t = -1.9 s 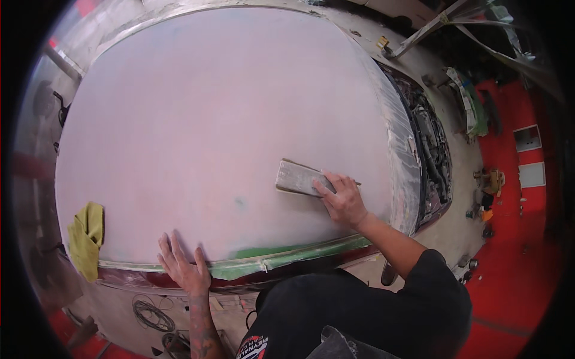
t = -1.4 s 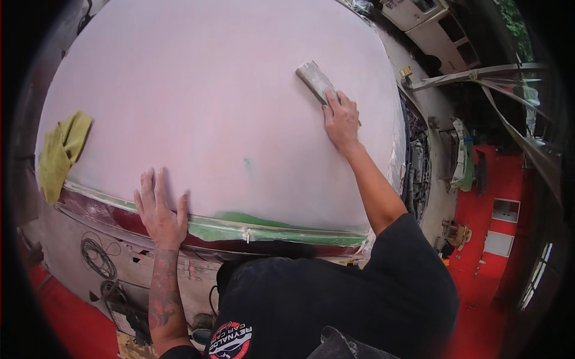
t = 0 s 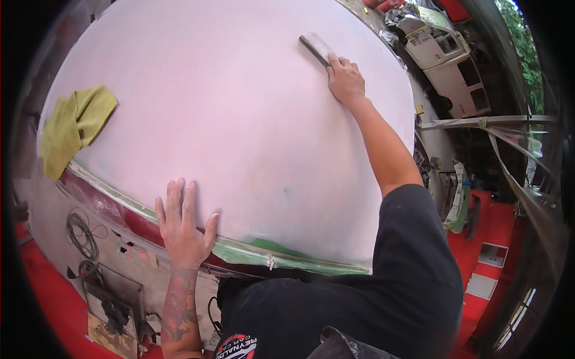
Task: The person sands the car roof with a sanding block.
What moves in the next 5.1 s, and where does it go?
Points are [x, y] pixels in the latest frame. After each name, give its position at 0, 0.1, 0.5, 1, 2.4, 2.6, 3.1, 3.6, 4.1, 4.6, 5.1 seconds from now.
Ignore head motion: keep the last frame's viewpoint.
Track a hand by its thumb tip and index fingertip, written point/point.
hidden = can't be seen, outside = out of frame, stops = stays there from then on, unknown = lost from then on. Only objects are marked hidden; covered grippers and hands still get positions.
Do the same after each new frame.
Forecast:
gray rectangular sanding block: [329, 60] [330, 57] [291, 189] [303, 58] [332, 89] [346, 67] [318, 204] [354, 141] [386, 129] [342, 203] [396, 153]
right hand: [325, 75]/[326, 60] [324, 67]/[326, 54] [298, 201]/[293, 181] [299, 70]/[297, 55] [333, 101]/[333, 83] [337, 75]/[340, 63] [329, 211]/[323, 196] [347, 153]/[354, 137] [380, 133]/[387, 125] [337, 214]/[348, 195] [390, 157]/[397, 152]

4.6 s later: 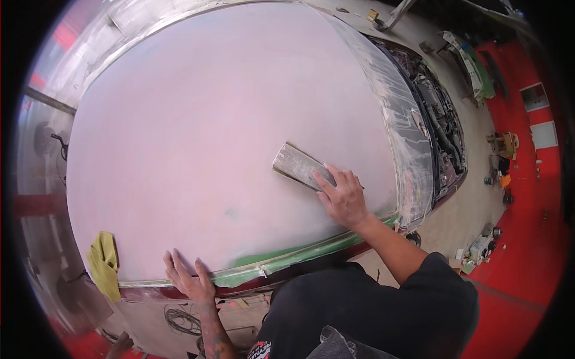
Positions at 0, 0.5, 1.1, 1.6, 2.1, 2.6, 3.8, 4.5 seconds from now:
gray rectangular sanding block: [316, 176] [355, 78] [364, 82] [374, 168] [313, 75] [340, 126] [240, 106] [172, 107]
left hand: [195, 263]/[173, 252] [196, 266]/[175, 253] [194, 267]/[174, 254] [193, 264]/[172, 252] [197, 265]/[177, 252] [200, 264]/[178, 252] [204, 257]/[184, 244] [207, 260]/[185, 247]
right hand: [320, 188]/[315, 165] [351, 86]/[356, 76] [357, 89]/[363, 78] [368, 180]/[375, 160] [308, 79]/[314, 64] [327, 125]/[337, 107] [232, 112]/[231, 93] [165, 111]/[166, 96]

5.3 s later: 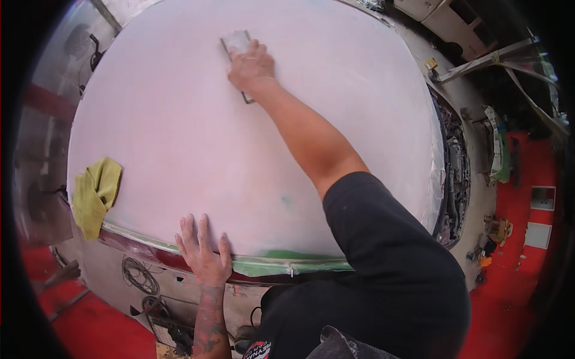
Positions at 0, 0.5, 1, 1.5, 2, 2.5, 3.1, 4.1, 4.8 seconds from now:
gray rectangular sanding block: [246, 66] [416, 134] [237, 68] [371, 98] [331, 88] [229, 120] [393, 103] [282, 65] [390, 104]
right hand: [244, 65]/[246, 50] [405, 126]/[413, 116] [236, 73]/[232, 62] [355, 95]/[362, 81] [324, 90]/[329, 75] [229, 129]/[221, 110] [381, 99]/[387, 88] [275, 70]/[272, 56] [376, 102]/[383, 89]

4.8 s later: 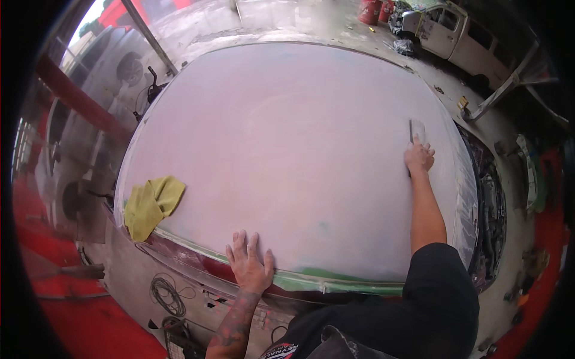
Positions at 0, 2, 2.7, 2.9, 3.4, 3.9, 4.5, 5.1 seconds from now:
gray rectangular sanding block: [417, 147] [297, 158] [283, 184] [388, 175] [278, 192] [421, 216] [320, 254] [304, 245]
left hand: [267, 255]/[253, 236] [259, 251]/[250, 234] [259, 249]/[249, 232] [257, 251]/[248, 233] [259, 251]/[250, 232] [262, 250]/[252, 231] [252, 255]/[231, 236] [251, 257]/[226, 238]
right hand: [405, 146]/[410, 134] [293, 163]/[287, 148] [283, 195]/[275, 176] [380, 183]/[385, 166] [278, 202]/[269, 185] [412, 219]/[417, 200] [322, 258]/[304, 250] [309, 254]/[289, 246]

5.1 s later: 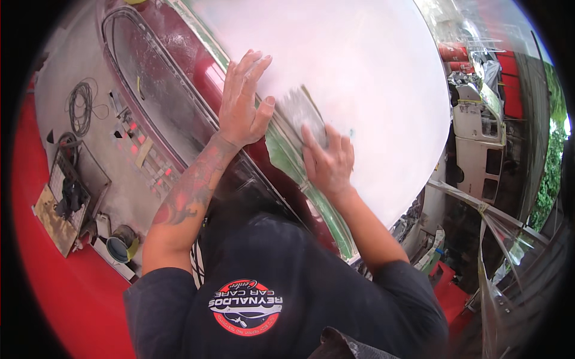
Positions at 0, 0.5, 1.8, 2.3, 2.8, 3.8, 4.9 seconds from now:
gray rectangular sanding block: [314, 131] [328, 159] [261, 48] [284, 93] [318, 148] [311, 86] [350, 114]
left hand: [270, 97]/[266, 57] [262, 99]/[248, 56] [255, 94]/[230, 52] [256, 97]/[229, 53] [257, 100]/[233, 57] [259, 88]/[242, 47] [266, 93]/[256, 50]
right hand: [306, 142]/[301, 120] [321, 173]/[317, 154] [265, 80]/[257, 55] [282, 111]/[274, 88] [311, 163]/[307, 143] [310, 109]/[303, 89] [351, 132]/[355, 112]

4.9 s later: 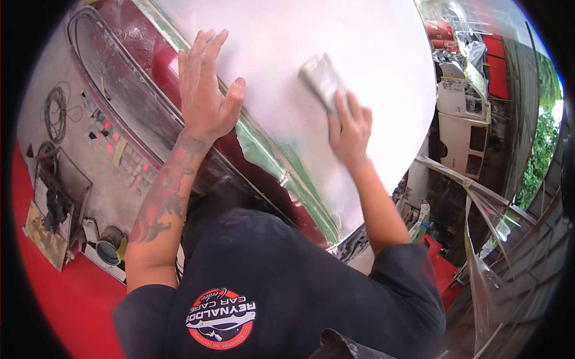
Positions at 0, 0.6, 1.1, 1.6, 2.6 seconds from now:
gray rectangular sanding block: [333, 96] [335, 81] [311, 147] [275, 101] [214, 16]
left hand: [240, 80]/[227, 32] [237, 83]/[226, 35] [155, 23]/[135, 2] [153, 22]/[134, 3] [154, 18]/outside
right hand: [334, 115]/[339, 94] [330, 97]/[339, 76] [307, 162]/[304, 142] [274, 124]/[265, 100] [205, 21]/[196, 1]

